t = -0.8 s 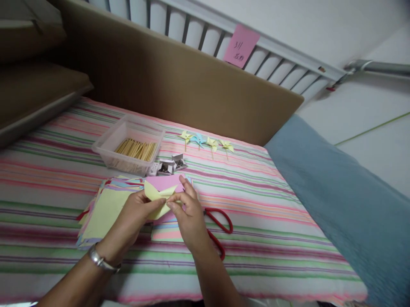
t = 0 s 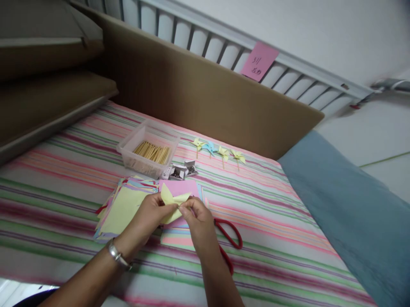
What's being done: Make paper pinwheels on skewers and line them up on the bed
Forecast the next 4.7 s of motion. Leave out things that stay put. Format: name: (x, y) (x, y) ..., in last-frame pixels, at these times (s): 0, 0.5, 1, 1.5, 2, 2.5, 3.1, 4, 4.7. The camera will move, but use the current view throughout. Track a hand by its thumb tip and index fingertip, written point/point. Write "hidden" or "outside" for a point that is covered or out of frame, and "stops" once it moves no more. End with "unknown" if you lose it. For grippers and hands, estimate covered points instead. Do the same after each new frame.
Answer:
yellow paper pinwheel: (174, 206) (173, 206) (175, 207) (176, 208) (176, 207) (173, 205) (88, 165) (55, 154) (176, 220)
left hand: (182, 205)/(182, 200) (183, 207)/(182, 199) (185, 208)/(187, 199) (186, 208)/(189, 201) (186, 207)/(189, 198) (182, 203)/(182, 195) (99, 167)/(102, 161) (62, 152)/(67, 150) (177, 216)/(176, 224)
right hand: (182, 207)/(181, 210) (180, 206)/(180, 210) (183, 206)/(185, 210) (184, 206)/(187, 213) (183, 207)/(185, 208) (187, 211)/(187, 208) (154, 152)/(148, 152) unknown

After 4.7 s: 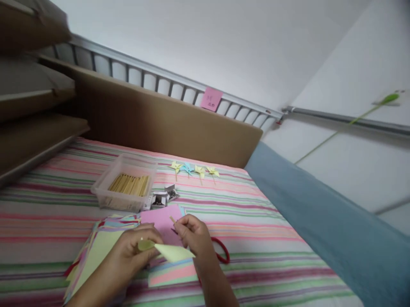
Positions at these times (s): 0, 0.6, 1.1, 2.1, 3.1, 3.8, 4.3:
yellow paper pinwheel: (163, 250) (180, 237) (169, 242) (170, 239) (127, 212) (126, 213) (175, 245)
wooden skewer: (177, 227) (180, 224) (170, 228) (175, 227) (177, 231) (167, 250) (183, 226)
left hand: (164, 245)/(163, 254) (175, 231)/(180, 232) (164, 235)/(171, 234) (166, 233)/(171, 232) (131, 211)/(127, 207) (131, 214)/(126, 209) (175, 242)/(173, 250)
right hand: (173, 223)/(175, 229) (182, 224)/(177, 226) (173, 228)/(168, 232) (177, 229)/(172, 227) (184, 217)/(189, 216) (169, 247)/(167, 252) (180, 223)/(180, 226)

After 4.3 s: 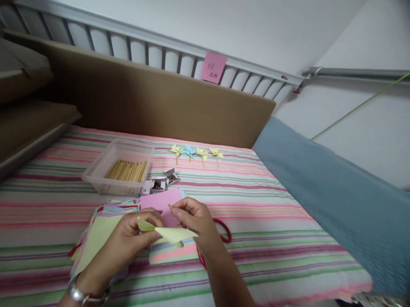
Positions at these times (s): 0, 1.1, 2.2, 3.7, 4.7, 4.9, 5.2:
wooden skewer: (176, 212) (166, 218) (164, 218) (163, 219) stops
left hand: (165, 230)/(162, 238) (157, 223)/(161, 224) (156, 222)/(159, 225) (155, 222)/(159, 226) stops
right hand: (172, 210)/(173, 213) (167, 219)/(165, 220) (164, 223)/(164, 220) (164, 220)/(160, 223) (163, 220)/(159, 225) stops

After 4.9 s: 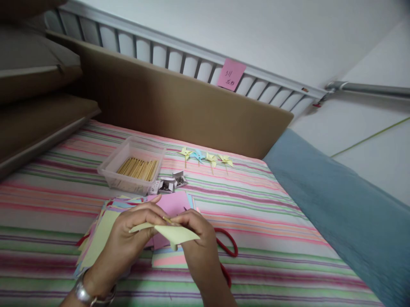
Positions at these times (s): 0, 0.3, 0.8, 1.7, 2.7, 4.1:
yellow paper pinwheel: (168, 233) (168, 233) (169, 230) (167, 233) (163, 230) (165, 179)
wooden skewer: (172, 223) (172, 223) (171, 220) (170, 222) (165, 220) (179, 208)
left hand: (166, 225)/(168, 231) (164, 225)/(168, 231) (163, 223)/(167, 227) (162, 223)/(166, 228) (160, 221)/(161, 226) (137, 193)/(135, 186)
right hand: (173, 224)/(168, 227) (172, 226)/(167, 229) (174, 226)/(168, 227) (172, 226)/(165, 224) (171, 229)/(163, 222) (180, 214)/(181, 220)

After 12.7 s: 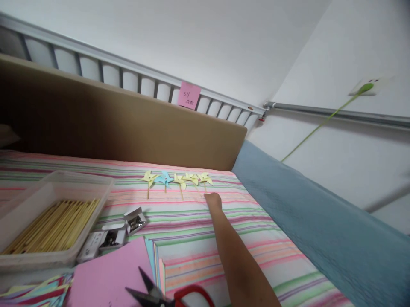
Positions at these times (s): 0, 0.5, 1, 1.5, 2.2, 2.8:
yellow paper pinwheel: (205, 178) (204, 179) (196, 187) stops
wooden skewer: (207, 189) (206, 190) (198, 198) stops
right hand: (207, 194)/(209, 194) (205, 194)/(208, 194) (199, 210)/(199, 212) outside outside outside

